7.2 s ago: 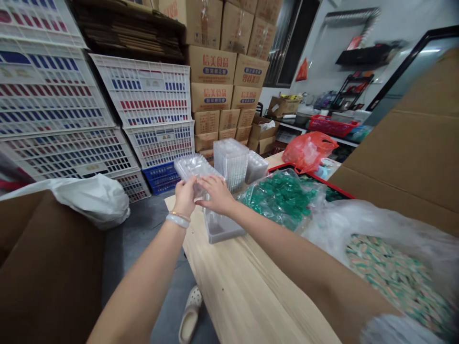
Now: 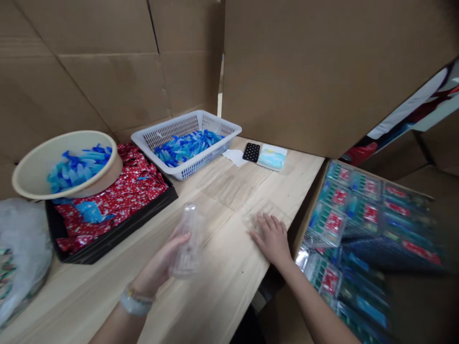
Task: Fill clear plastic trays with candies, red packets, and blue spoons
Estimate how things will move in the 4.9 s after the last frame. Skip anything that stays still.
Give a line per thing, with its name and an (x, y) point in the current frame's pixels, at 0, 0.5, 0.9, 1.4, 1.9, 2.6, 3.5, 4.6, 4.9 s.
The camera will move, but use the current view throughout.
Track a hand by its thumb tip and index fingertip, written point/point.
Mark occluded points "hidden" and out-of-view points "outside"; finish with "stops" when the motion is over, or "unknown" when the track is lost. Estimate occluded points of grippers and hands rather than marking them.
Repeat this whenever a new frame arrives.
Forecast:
stack of clear plastic trays: (188, 241) (178, 265) (168, 292) (136, 276) (139, 274) (159, 316) (230, 312) (243, 279) (241, 277)
clear plastic tray: (265, 221) (261, 215) (257, 211) (257, 211) (257, 211) (257, 211) (257, 211) (257, 211) (255, 206)
clear plastic tray: hidden hidden hidden (169, 265) (173, 225) (177, 229) (177, 229) (185, 225) hidden
left hand: (191, 232)/(193, 222) (119, 198)/(137, 179) (149, 304)/(149, 260) (144, 268)/(151, 249) (140, 263)/(140, 249) (163, 316)/(168, 284) outside/(218, 273) (214, 239)/(208, 215) (225, 200)/(222, 186)
right hand: (251, 230)/(255, 215) (150, 224)/(153, 220) (183, 284)/(190, 289) (195, 242)/(198, 247) (194, 217)/(199, 218) (155, 299)/(165, 295) (238, 288)/(243, 260) (258, 250)/(265, 238) (236, 215)/(242, 201)

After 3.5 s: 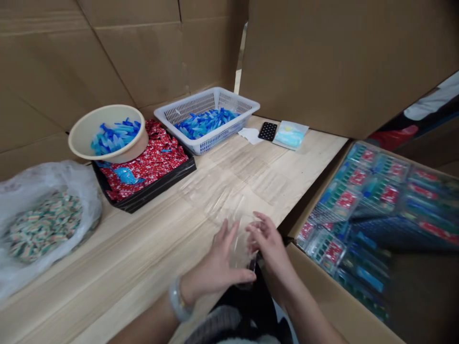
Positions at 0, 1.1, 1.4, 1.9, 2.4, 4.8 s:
stack of clear plastic trays: (242, 250) (253, 236) (249, 235) stops
clear plastic tray: (240, 166) (240, 166) (238, 161) (228, 178) hidden hidden
left hand: (247, 272)/(234, 222) (230, 202)/(224, 184) (240, 172)/(237, 161) (233, 186)/(231, 172) unknown
right hand: (252, 230)/(256, 216) (269, 213)/(276, 204) (250, 185)/(256, 174) unknown

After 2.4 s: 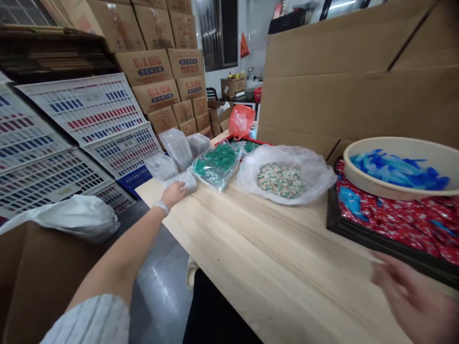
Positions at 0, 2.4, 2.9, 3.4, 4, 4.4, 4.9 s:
stack of clear plastic trays: (161, 166) (153, 164) (151, 158) (150, 149) (285, 228) outside (376, 297)
right hand: (351, 260)/(342, 253) (165, 162)/(163, 162) (163, 159)/(163, 159) (166, 154)/(164, 158) (299, 247)/(297, 230) (359, 286)/(362, 297) (368, 285)/(366, 292)

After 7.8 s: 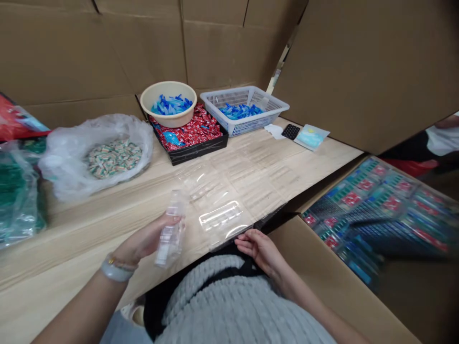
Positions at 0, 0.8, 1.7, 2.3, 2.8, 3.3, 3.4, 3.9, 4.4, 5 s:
stack of clear plastic trays: (171, 229) (164, 207) (143, 232) (23, 271) hidden hidden hidden hidden hidden hidden
clear plastic tray: (263, 158) (263, 158) (263, 158) hidden hidden hidden hidden (264, 167) (255, 166) (255, 166)
clear plastic tray: (287, 180) (287, 180) (287, 180) (287, 180) (287, 180) (287, 180) (287, 180) (287, 180) (287, 180) (273, 187)
clear plastic tray: (224, 221) (202, 212) hidden hidden hidden (204, 230) (215, 223) (220, 210) (216, 212) (199, 230)
clear plastic tray: hidden hidden hidden (150, 211) (141, 222) (141, 222) (153, 211) (146, 214) stops
left hand: (179, 218)/(184, 218) (173, 213)/(165, 193) (152, 222)/(154, 199) (35, 263)/outside unknown
right hand: (246, 232)/(249, 236) (163, 199)/(171, 202) (141, 217)/(150, 218) (168, 209)/(174, 209) (168, 228)/(175, 227) (209, 236)/(205, 218) (220, 248)/(210, 222) (251, 163)/(252, 151) (239, 159)/(239, 151) (267, 166)/(274, 160)

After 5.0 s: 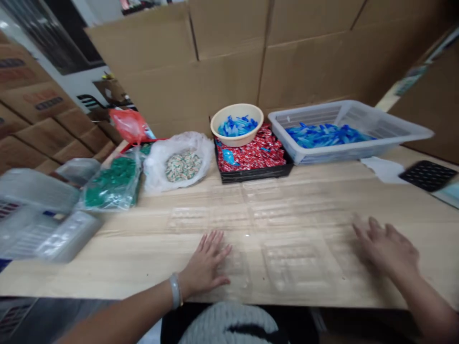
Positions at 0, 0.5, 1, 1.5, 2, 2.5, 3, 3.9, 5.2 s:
left hand: (230, 284)/(234, 247) (176, 184)/(176, 190) (171, 162)/(174, 162) (173, 166)/(175, 163) (170, 163)/(174, 164) (174, 162)/(177, 163) (176, 164)/(179, 164) (176, 170)/(177, 166) (178, 168)/(182, 168)
right hand: (353, 223)/(370, 215) (283, 179)/(284, 180) (181, 158)/(179, 159) (178, 159)/(179, 158) (181, 164)/(180, 163) (182, 164)/(178, 165) (185, 167)/(181, 167) (188, 169)/(185, 169) (189, 169)/(185, 168)

